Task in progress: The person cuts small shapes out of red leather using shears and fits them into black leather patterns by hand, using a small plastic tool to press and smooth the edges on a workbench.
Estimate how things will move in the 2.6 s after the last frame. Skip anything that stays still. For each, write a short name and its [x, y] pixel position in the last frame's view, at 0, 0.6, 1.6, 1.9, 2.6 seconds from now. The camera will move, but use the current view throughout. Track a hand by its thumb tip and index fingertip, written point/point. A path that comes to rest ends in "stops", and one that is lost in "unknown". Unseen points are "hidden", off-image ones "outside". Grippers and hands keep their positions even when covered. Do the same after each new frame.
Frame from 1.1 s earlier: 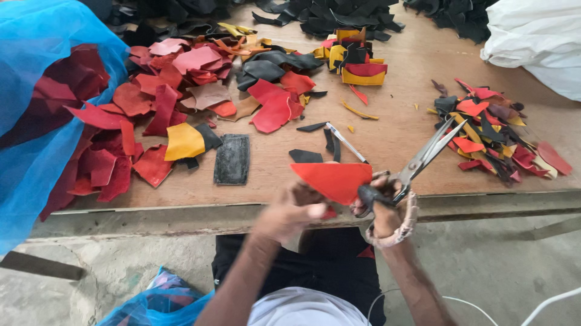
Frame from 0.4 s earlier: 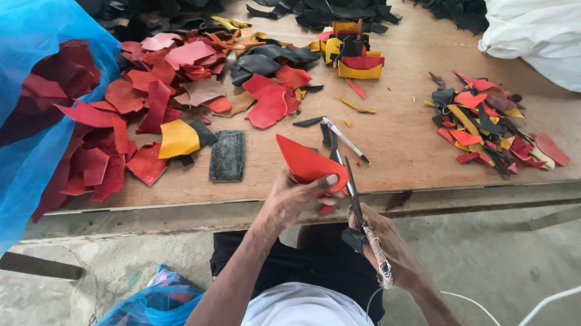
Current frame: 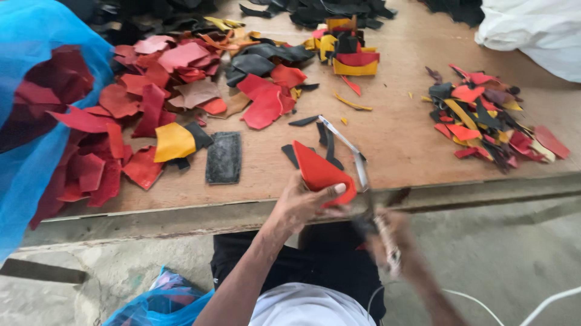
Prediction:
red leather piece: [321, 174] [260, 178] [273, 174] [289, 156] [383, 68]
shears with wrapped handle: [373, 216] [398, 138] [403, 147] stops
black triangular leather piece: [290, 154] [290, 154] [273, 150] [279, 129] [395, 49]
left hand: [340, 184]/[340, 183] [255, 185]/[260, 165] [265, 169]/[274, 155] [288, 156]/[289, 135] [361, 109]/[369, 88]
right hand: [376, 217]/[378, 211] [400, 142]/[411, 142] [307, 148]/[293, 131] [299, 144]/[291, 125] [396, 69]/[392, 59]

